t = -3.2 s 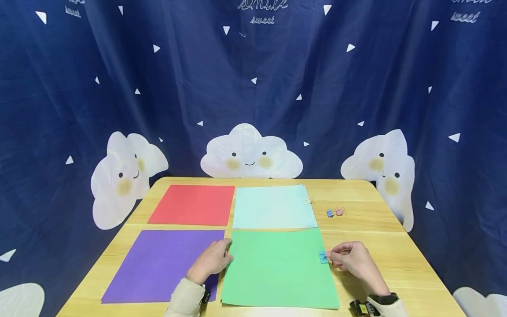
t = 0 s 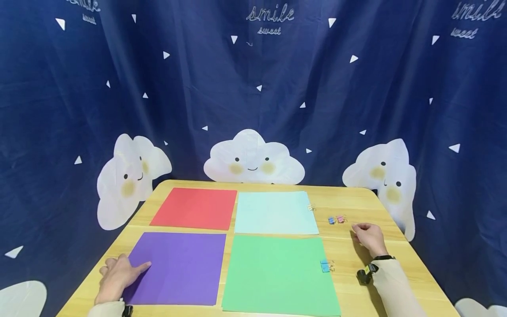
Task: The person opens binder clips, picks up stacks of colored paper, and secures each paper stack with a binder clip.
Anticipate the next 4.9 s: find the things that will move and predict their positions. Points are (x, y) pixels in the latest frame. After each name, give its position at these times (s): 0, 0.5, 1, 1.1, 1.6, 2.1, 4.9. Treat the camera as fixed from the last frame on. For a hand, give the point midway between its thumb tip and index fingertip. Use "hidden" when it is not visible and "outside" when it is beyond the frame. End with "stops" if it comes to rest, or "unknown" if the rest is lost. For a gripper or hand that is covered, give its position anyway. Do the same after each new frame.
pink binder clip: (341, 219) (341, 219) (341, 219) (341, 219) (338, 222) (339, 224) (349, 228)
right hand: (355, 227) (350, 222) (346, 219) (346, 217) (339, 221) (342, 224) (348, 229)

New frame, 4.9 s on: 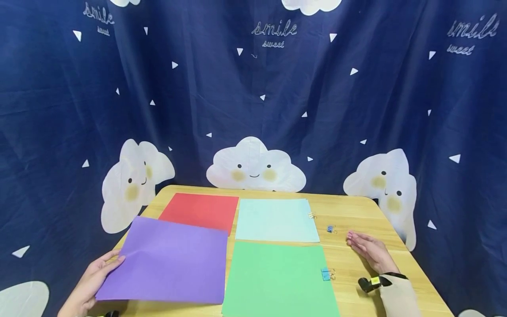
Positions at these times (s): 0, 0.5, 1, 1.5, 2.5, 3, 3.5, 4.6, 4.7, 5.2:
purple paper stack: hidden (168, 255) (181, 239) (203, 233) (233, 226) (241, 227) (247, 231) (260, 240) stops
pink binder clip: (349, 235) (349, 236) (349, 237) (350, 237) (336, 238) (328, 239) (323, 238) (316, 241) stops
right hand: (349, 236) (349, 237) (351, 238) (353, 238) (337, 240) (329, 242) (325, 241) (317, 244) stops

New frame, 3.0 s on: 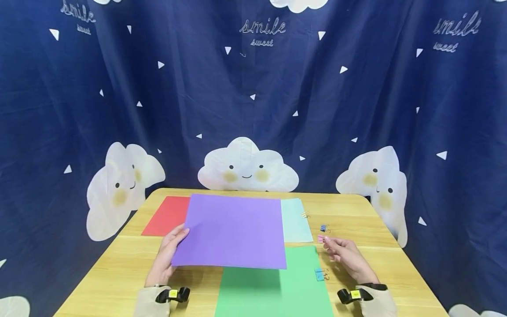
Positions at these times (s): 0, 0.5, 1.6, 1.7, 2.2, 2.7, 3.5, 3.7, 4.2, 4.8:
purple paper stack: (233, 230) (240, 234) (253, 242) (253, 241) (255, 243) (257, 244) (258, 245) (258, 245) (260, 249) (255, 249)
pink binder clip: (321, 239) (316, 238) (310, 241) (310, 241) (307, 243) (305, 243) stops
left hand: (188, 228) (196, 230) (209, 233) (210, 233) (211, 233) (213, 234) (214, 236) (214, 235) (213, 236) (208, 240)
right hand: (322, 242) (318, 241) (311, 244) (311, 244) (309, 245) (307, 246) (307, 245) (307, 244) (308, 244) (303, 243)

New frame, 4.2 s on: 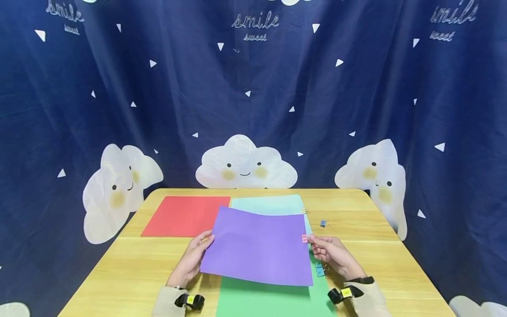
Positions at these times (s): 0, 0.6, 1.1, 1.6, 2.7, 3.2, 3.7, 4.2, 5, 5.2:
purple paper stack: (259, 247) (255, 247) (242, 250) (225, 253) (185, 265) (175, 274) (169, 278) stops
pink binder clip: (305, 239) (301, 238) (289, 240) (274, 240) (237, 248) (226, 257) (220, 261) (219, 262) stops
left hand: (212, 236) (207, 239) (193, 244) (177, 249) (137, 257) (128, 265) (119, 273) (117, 275) (116, 271) (115, 271)
right hand: (307, 240) (302, 240) (290, 240) (274, 240) (237, 248) (226, 259) (221, 262) stops

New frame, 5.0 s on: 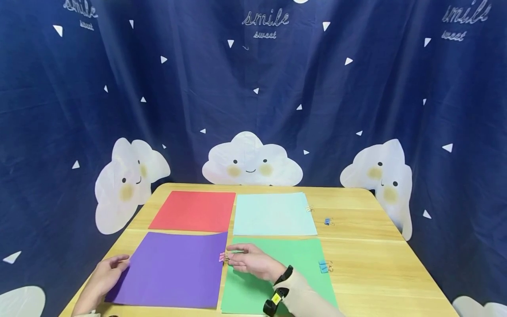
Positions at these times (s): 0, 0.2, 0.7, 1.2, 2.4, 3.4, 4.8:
left hand: (125, 261) (124, 261) (123, 260) (126, 251) (143, 220) (159, 221) (160, 223)
right hand: (226, 255) (225, 255) (225, 255) (239, 244) (335, 215) (329, 222) (330, 222)

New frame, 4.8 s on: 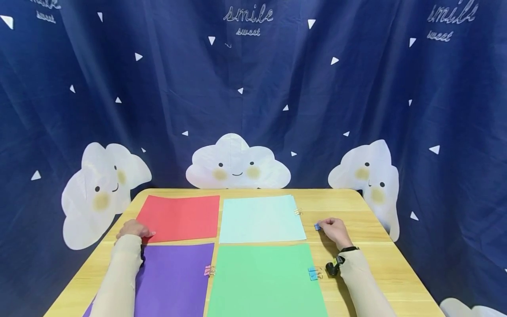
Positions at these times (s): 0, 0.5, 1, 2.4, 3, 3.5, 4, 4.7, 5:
red paper stack: (178, 218) (177, 219) (178, 219) (177, 217) (174, 214) (173, 212) (177, 207) (196, 208) (206, 210)
left hand: (139, 233) (141, 235) (137, 233) (137, 231) (134, 226) (129, 227) (130, 224) (148, 222) (158, 224)

